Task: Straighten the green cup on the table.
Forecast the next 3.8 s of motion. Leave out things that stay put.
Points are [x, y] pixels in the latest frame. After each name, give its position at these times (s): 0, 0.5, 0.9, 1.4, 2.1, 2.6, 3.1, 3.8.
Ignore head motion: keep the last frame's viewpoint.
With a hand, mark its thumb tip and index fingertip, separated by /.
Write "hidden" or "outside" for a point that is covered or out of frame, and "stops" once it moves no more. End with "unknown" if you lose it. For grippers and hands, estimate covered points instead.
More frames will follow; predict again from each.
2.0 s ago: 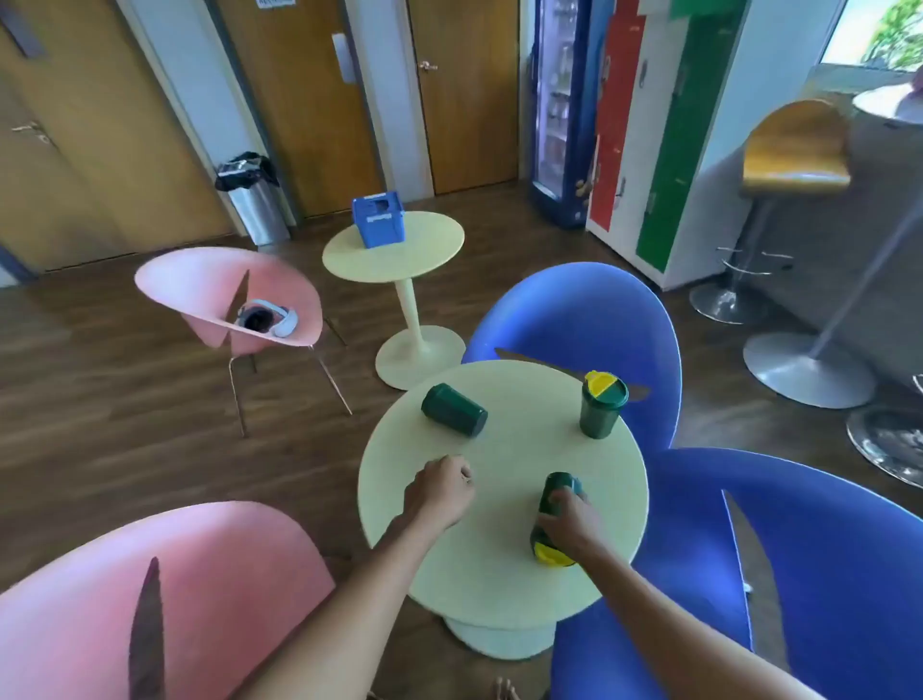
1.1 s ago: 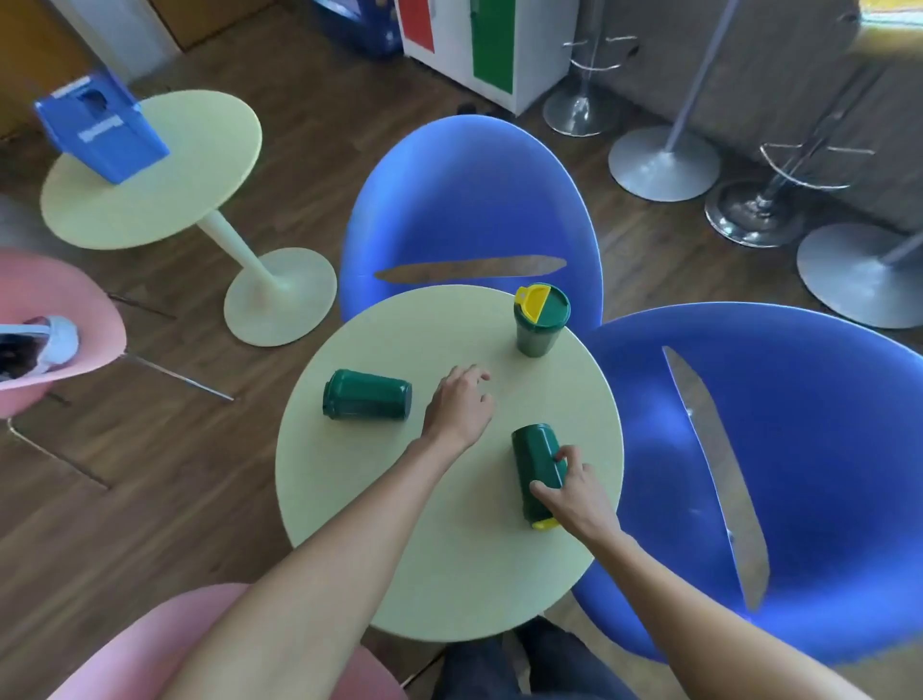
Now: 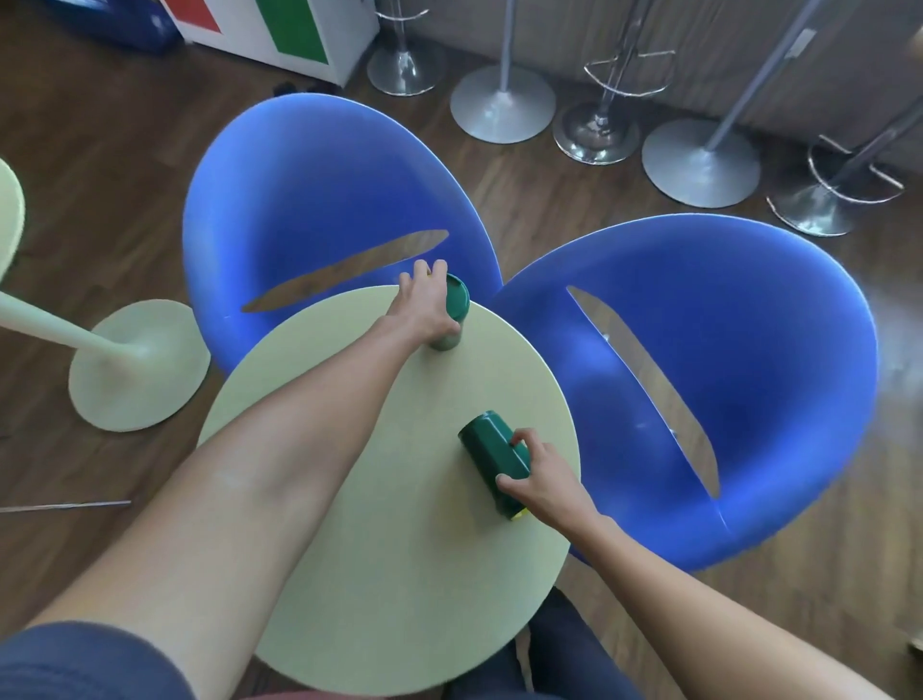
green cup with yellow lid flap: [447, 310] [411, 398] [401, 439] [394, 443] stops
green cup with yellow lid flap: [498, 462] [498, 462] [501, 463] [502, 455] [474, 446] [458, 449] stops
left hand: [455, 328]/[441, 279] [410, 437]/[410, 364] [393, 480]/[400, 404] [393, 485]/[398, 407] [392, 485]/[389, 406] [393, 483]/[388, 406] [401, 465]/[374, 396] [251, 429]/[247, 466]
right hand: [501, 477]/[510, 447] [498, 479]/[509, 447] [498, 483]/[509, 451] [486, 511]/[512, 447] [454, 477]/[482, 412] [447, 491]/[452, 414] [441, 485]/[451, 410] [442, 484]/[452, 409]

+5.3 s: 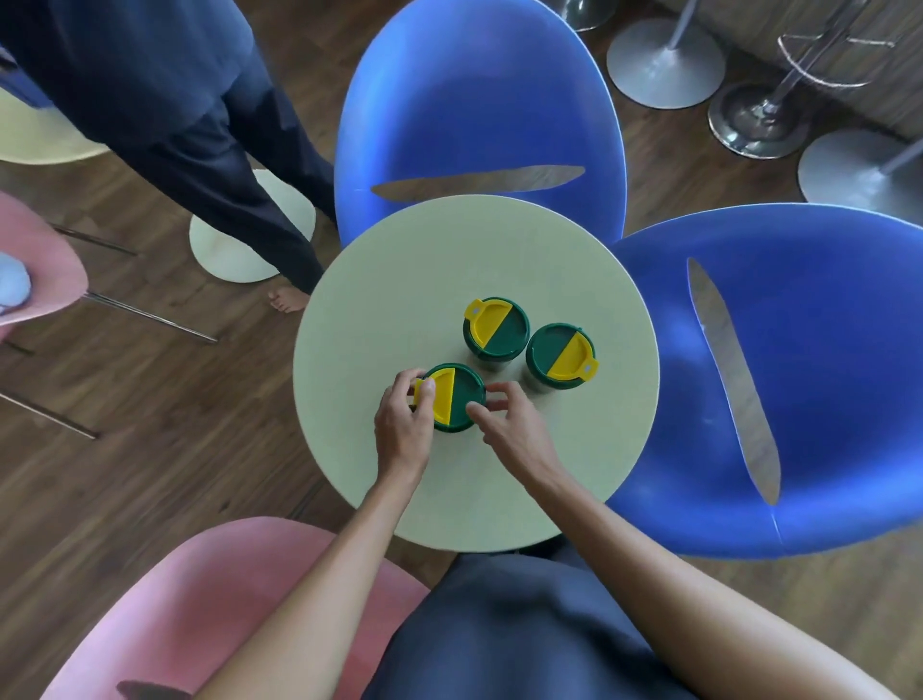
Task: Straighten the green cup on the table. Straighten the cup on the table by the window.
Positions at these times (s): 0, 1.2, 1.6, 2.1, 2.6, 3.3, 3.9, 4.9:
green cup with yellow lid flap: [495, 332] [497, 331] [496, 332] [495, 331] [495, 332] [488, 339] [511, 347] hidden
green cup with yellow lid flap: [451, 397] [503, 414] [508, 405] [508, 402] [505, 398] [509, 403] [522, 406] hidden
left hand: [425, 379]/[428, 377] [490, 320]/[495, 296] [490, 320]/[495, 295] [490, 318]/[496, 296] [490, 320]/[495, 296] [482, 324]/[494, 305] [544, 295]/[555, 286] outside
right hand: [467, 403]/[481, 389] [536, 431]/[468, 407] [483, 454]/[517, 403] [486, 430]/[510, 399] [491, 431]/[507, 391] [500, 443]/[510, 400] [592, 368]/[588, 360] outside

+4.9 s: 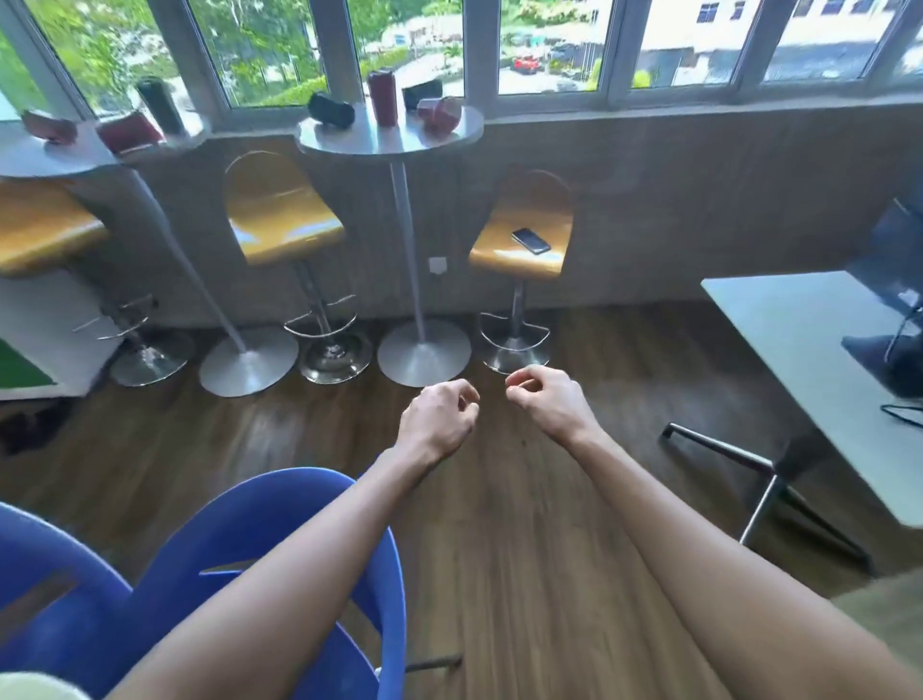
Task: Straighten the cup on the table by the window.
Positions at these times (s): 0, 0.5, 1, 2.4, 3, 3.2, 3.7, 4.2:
dark green cup with yellow lid flap: [332, 111] [332, 111] [332, 111] [336, 122] [352, 106] [355, 106] [357, 113] [365, 114]
left hand: [474, 404]/[480, 400] [459, 193]/[463, 195] [425, 114]/[426, 116] [336, 94]/[312, 108] [365, 103]/[335, 79] [371, 105]/[336, 78] [359, 111]/[356, 103] [376, 114]/[353, 103]
right hand: [511, 391]/[505, 387] [493, 187]/[491, 183] [452, 100]/[450, 97] [370, 81]/[376, 70] [371, 83]/[375, 73] [379, 84]/[375, 73] stops

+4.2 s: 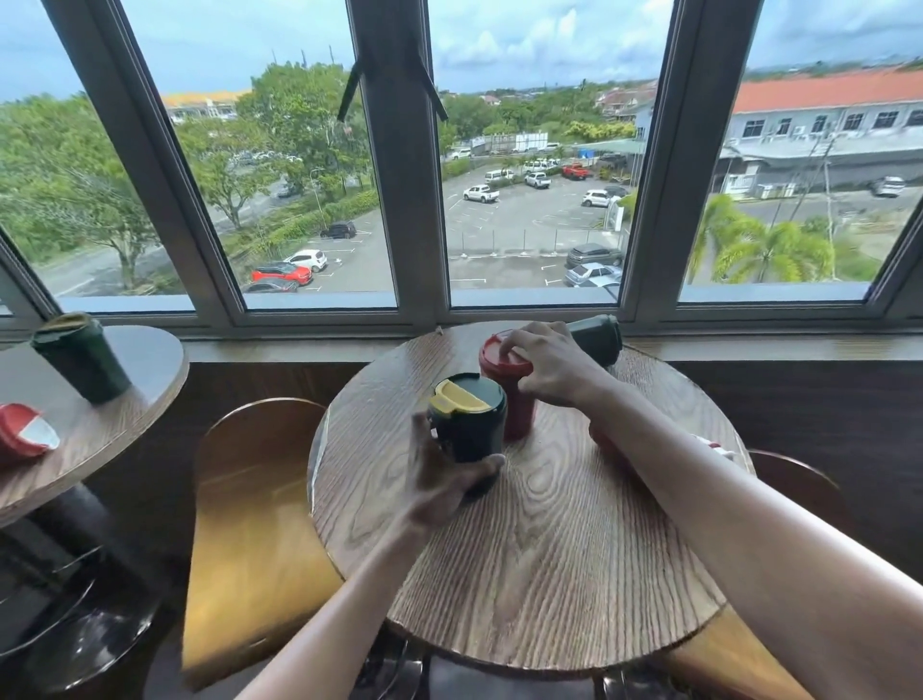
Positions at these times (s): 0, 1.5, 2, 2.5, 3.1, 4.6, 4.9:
red cup with white lid flap: [666, 450] [666, 450] [652, 446] [584, 434] [546, 437] [537, 429] [538, 431]
left hand: [504, 464]/[447, 422] [492, 453]/[440, 422] [490, 452]/[434, 425] [492, 452]/[437, 421] [491, 452]/[441, 421] [478, 462]/[447, 411] [426, 357]/[421, 340]
right hand: [528, 381]/[503, 351] [561, 378]/[566, 346] [639, 486]/[698, 422] [601, 467]/[567, 371] [553, 458]/[513, 371] [537, 452]/[555, 393] [558, 340]/[562, 341]

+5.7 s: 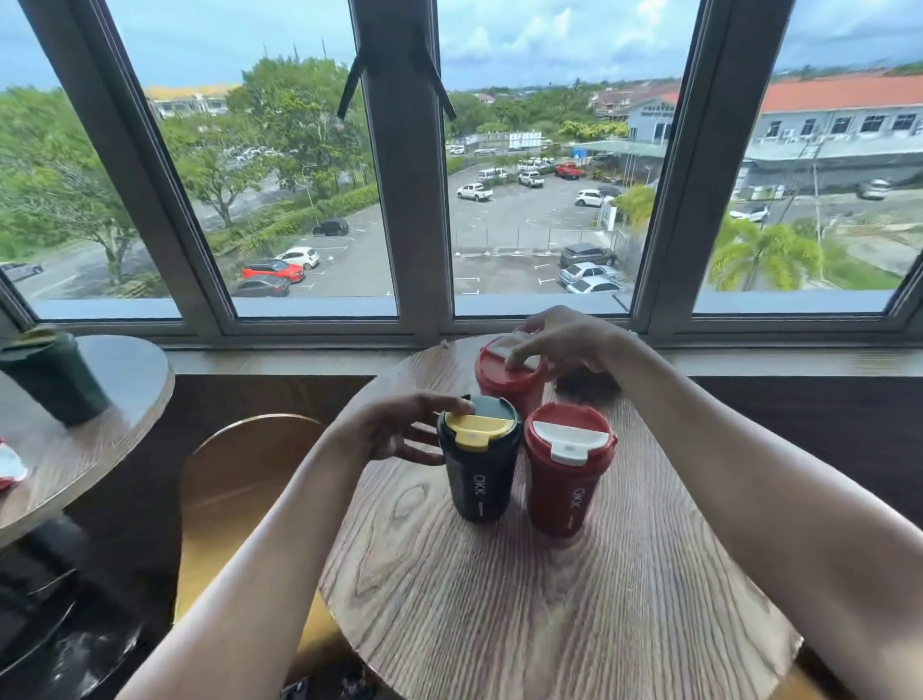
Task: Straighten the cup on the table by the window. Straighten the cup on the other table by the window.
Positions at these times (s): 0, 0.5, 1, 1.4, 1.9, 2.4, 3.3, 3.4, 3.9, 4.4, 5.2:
red cup with white lid flap: [511, 381] [491, 383] stops
dark green cup with yellow lid flap: [588, 377] [588, 377] [588, 377] [596, 363] [581, 356] [562, 371] [565, 371] [565, 372] [563, 380] [564, 380] [566, 390]
left hand: [469, 415]/[466, 417] [473, 405]/[457, 405] [498, 369]/[497, 346] [496, 373]/[498, 350] [496, 373]/[501, 351] [496, 373]/[497, 347] [495, 373]/[500, 349] [494, 372]/[500, 349] [498, 373]/[500, 347] [495, 372]/[500, 347] [428, 342]/[432, 341]
right hand: [507, 367]/[509, 351] [486, 372]/[483, 355] [624, 314]/[647, 329] [601, 316]/[629, 346] [562, 350]/[595, 321] [538, 394]/[562, 341] [521, 350]/[561, 341] [518, 355]/[562, 344] [538, 366]/[573, 370] [556, 381]/[562, 374] [525, 324]/[523, 316]

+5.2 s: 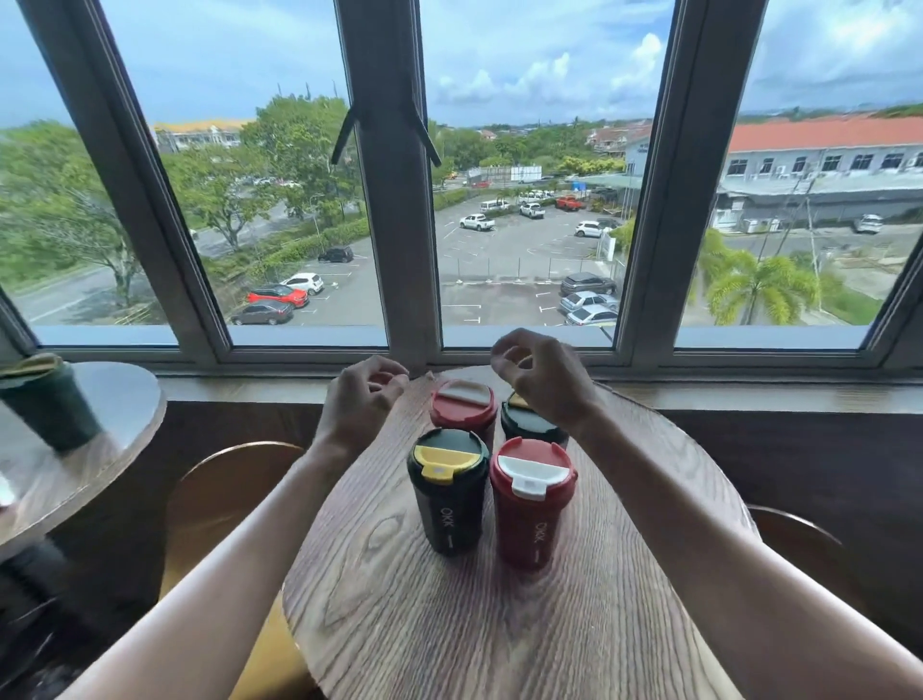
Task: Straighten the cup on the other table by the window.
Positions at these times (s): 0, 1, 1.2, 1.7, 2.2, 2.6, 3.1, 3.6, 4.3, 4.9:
dark green cup with yellow lid flap: [49, 403] [49, 403] [49, 403] [49, 403] [45, 405] [55, 404] [61, 404] [61, 403] outside outside
left hand: [403, 377]/[408, 376] outside outside outside outside outside outside outside outside outside
right hand: [493, 362]/[493, 354] outside outside outside outside/[30, 369] outside/[30, 366] outside/[36, 367] outside/[35, 367] outside outside

